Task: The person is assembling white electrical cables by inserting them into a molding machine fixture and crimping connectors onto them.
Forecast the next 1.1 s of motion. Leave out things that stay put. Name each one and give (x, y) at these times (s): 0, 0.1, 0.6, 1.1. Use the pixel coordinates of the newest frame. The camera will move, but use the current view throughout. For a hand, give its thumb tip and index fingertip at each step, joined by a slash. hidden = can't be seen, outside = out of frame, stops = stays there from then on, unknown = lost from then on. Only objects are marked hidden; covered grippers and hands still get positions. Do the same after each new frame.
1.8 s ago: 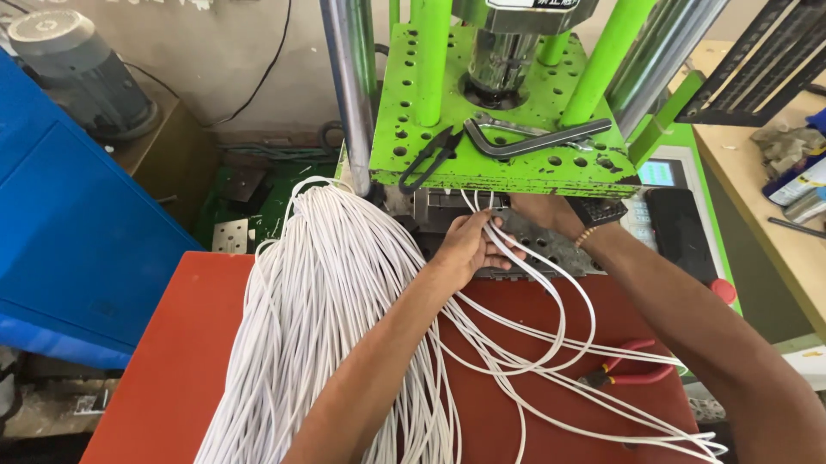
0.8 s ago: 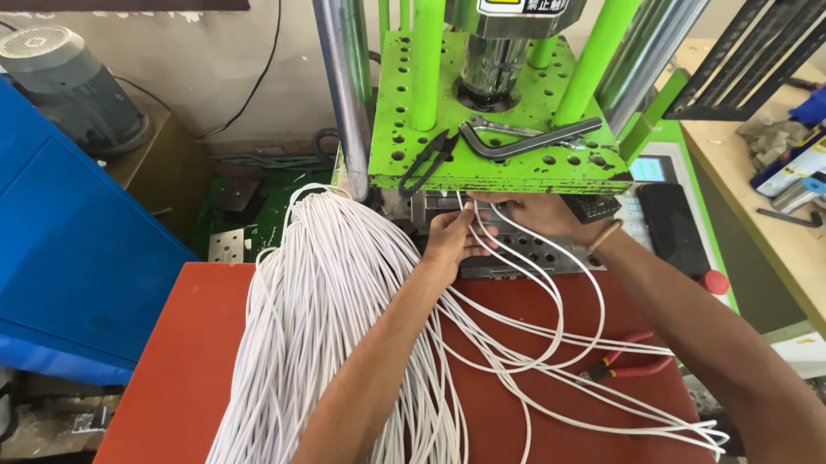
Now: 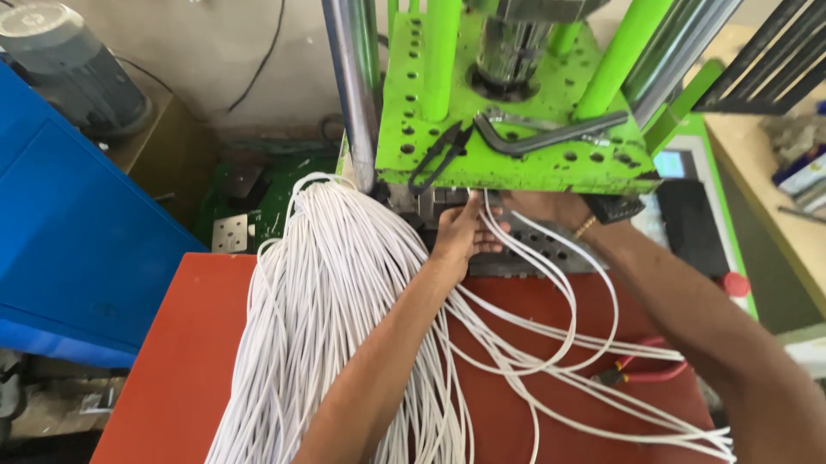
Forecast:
right hand: (503, 190)/(499, 172) (500, 186)/(497, 172) (517, 191)/(516, 180) (534, 202)/(532, 180)

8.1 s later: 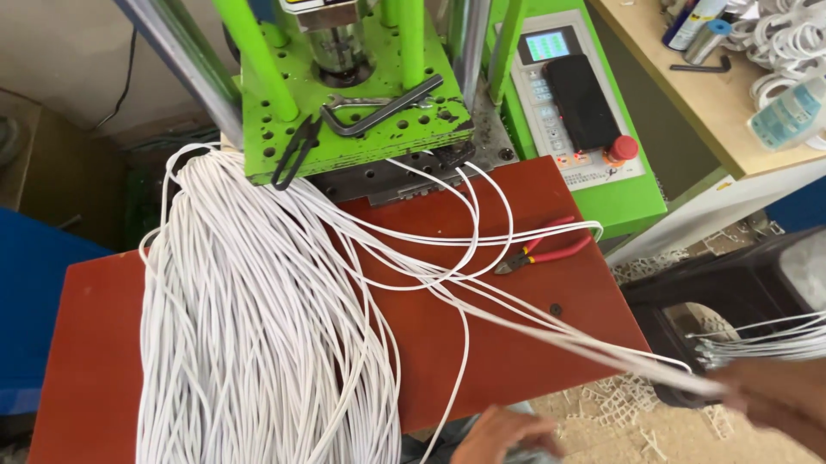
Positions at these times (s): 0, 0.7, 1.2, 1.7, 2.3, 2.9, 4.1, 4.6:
small bunch of white cables: (475, 232) (475, 232) (475, 232) (475, 232) (475, 232) (475, 232) (423, 188) (419, 284)
small bunch of white cables: (568, 338) (497, 428) (483, 424) (507, 413) (485, 417) (531, 447) (553, 292) (572, 285)
left hand: (559, 453)/(568, 418) (591, 426)/(600, 448) (579, 398)/(597, 423) (460, 337)/(495, 354) (429, 309)/(460, 322) (508, 315)/(534, 325) (495, 234)/(476, 232) (413, 208)/(411, 185)
right hand: (706, 407)/(681, 392) (651, 381)/(629, 372) (596, 382)/(531, 343) (608, 348)/(616, 329) outside/(526, 447) (526, 324)/(482, 268) (502, 182)/(502, 176) (498, 192)/(490, 181)

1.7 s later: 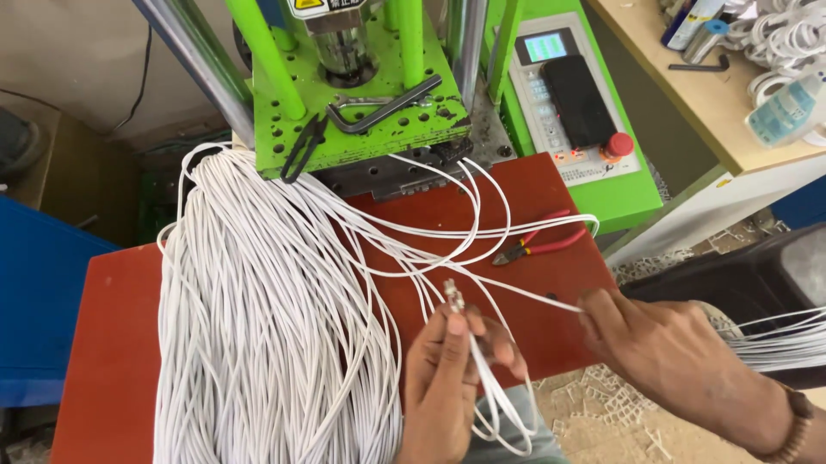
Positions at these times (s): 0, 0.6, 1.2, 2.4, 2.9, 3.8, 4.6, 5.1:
small bunch of white cables: (475, 227) (475, 227) (475, 227) (418, 181) (414, 273) stops
small bunch of white cables: (497, 393) (475, 395) (515, 415) (543, 282) (561, 276) (550, 289) (543, 295) (539, 299)
gray metal fixture bar: (421, 187) (421, 187) (421, 187) hidden (430, 184) (423, 207) (423, 211) (418, 212)
left hand: (451, 318)/(484, 333) (422, 292)/(451, 304) (496, 296)/(521, 306) (489, 228)/(470, 226) (409, 202)/(408, 181) (418, 228)/(425, 202) stops
right hand: (595, 334)/(603, 316) (548, 463)/(515, 426) (510, 301)/(469, 248) (494, 177)/(495, 171) (491, 186)/(483, 176) (456, 205)/(449, 195) (440, 203)/(437, 194) (437, 216)/(424, 203)

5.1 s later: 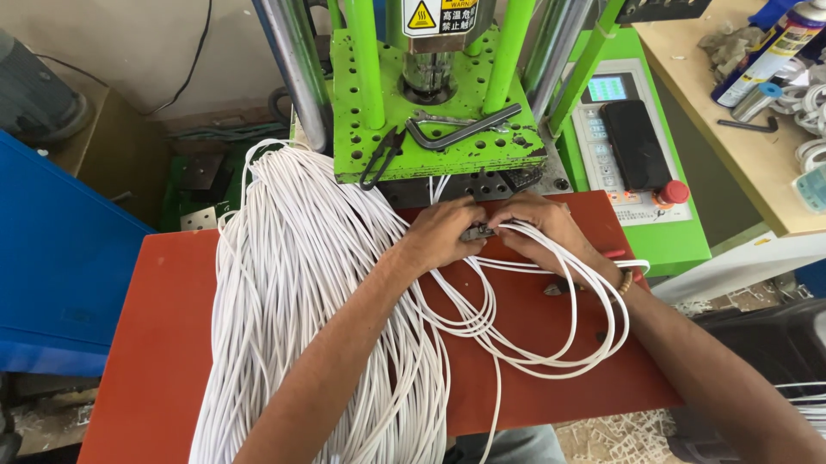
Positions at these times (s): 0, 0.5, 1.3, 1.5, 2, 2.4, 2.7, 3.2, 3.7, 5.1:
gray metal fixture bar: (480, 231) (482, 233) (488, 228) (488, 227) (486, 227) (485, 226) (487, 224) (507, 222) (506, 219) (519, 223)
left hand: (479, 248)/(479, 224) (479, 247)/(482, 228) (490, 238)/(495, 221) (490, 236)/(492, 225) (489, 235)/(489, 225) (488, 236)/(488, 224) (488, 234)/(489, 222) (487, 236)/(488, 225) (492, 233)/(494, 220) (494, 239)/(496, 224)
right hand: (502, 238)/(492, 223) (506, 230)/(492, 216) (522, 228)/(520, 201) (521, 228)/(520, 196) (521, 231)/(510, 216) (514, 229)/(508, 217) (517, 230)/(509, 217) (536, 222)/(529, 208) (527, 221)/(524, 210) (552, 226)/(544, 205)

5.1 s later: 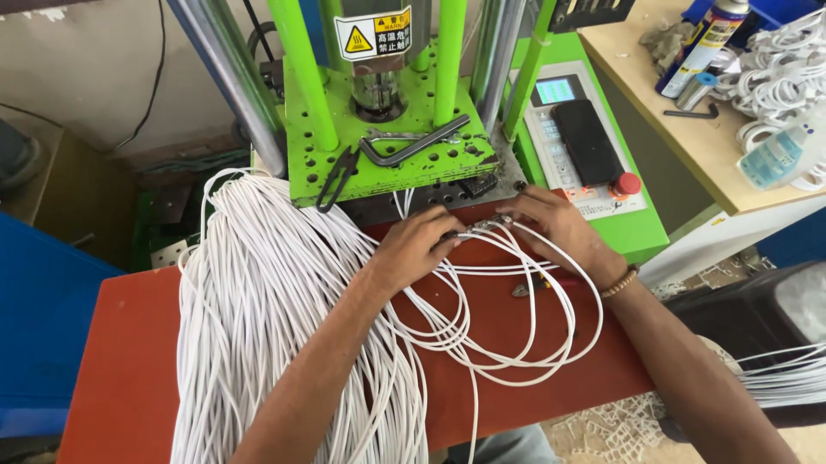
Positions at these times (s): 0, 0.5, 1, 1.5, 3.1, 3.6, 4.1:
small bunch of white cables: (461, 304) (461, 304) (461, 304) (455, 288) hidden hidden hidden
small bunch of white cables: (568, 338) (566, 339) (560, 344) (552, 337) (552, 337) (547, 346) (521, 351)
gray metal fixture bar: (480, 227) (484, 225) (476, 232) (473, 239) (456, 240) (461, 247) (439, 239)
left hand: (458, 245)/(459, 231) (457, 248)/(458, 232) (456, 247)/(457, 234) (419, 213)/(414, 186) unknown
right hand: (512, 227)/(502, 207) (510, 228)/(513, 207) (505, 229)/(502, 221) (491, 185)/(489, 184) (496, 217)/(486, 209) (505, 240)/(485, 226) (501, 234)/(470, 215)

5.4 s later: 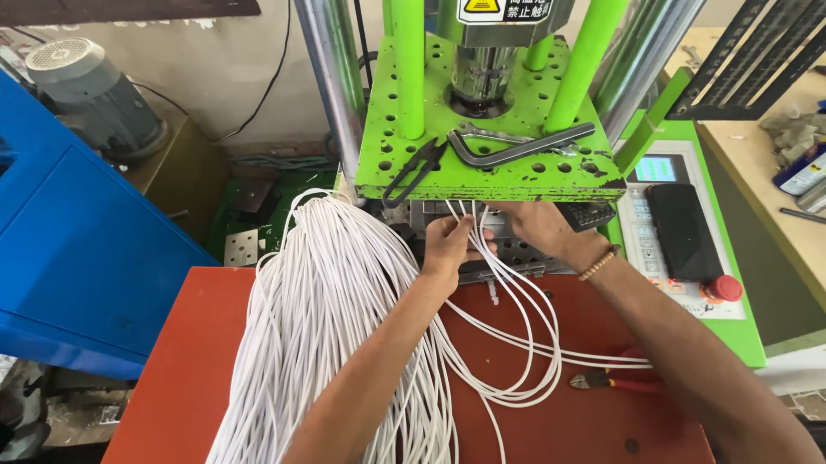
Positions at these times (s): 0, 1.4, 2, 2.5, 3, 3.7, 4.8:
small bunch of white cables: (545, 335) (547, 338) (551, 342) (553, 349) (556, 347) (556, 354) (564, 361)
left hand: (470, 214)/(483, 225) (460, 210)/(479, 222) stops
right hand: (516, 220)/(487, 198) (475, 210)/(480, 206) (480, 204)/(478, 191) (496, 216)/(491, 202) (507, 207)/(508, 201) (519, 223)/(498, 194) (509, 154)/(486, 142)

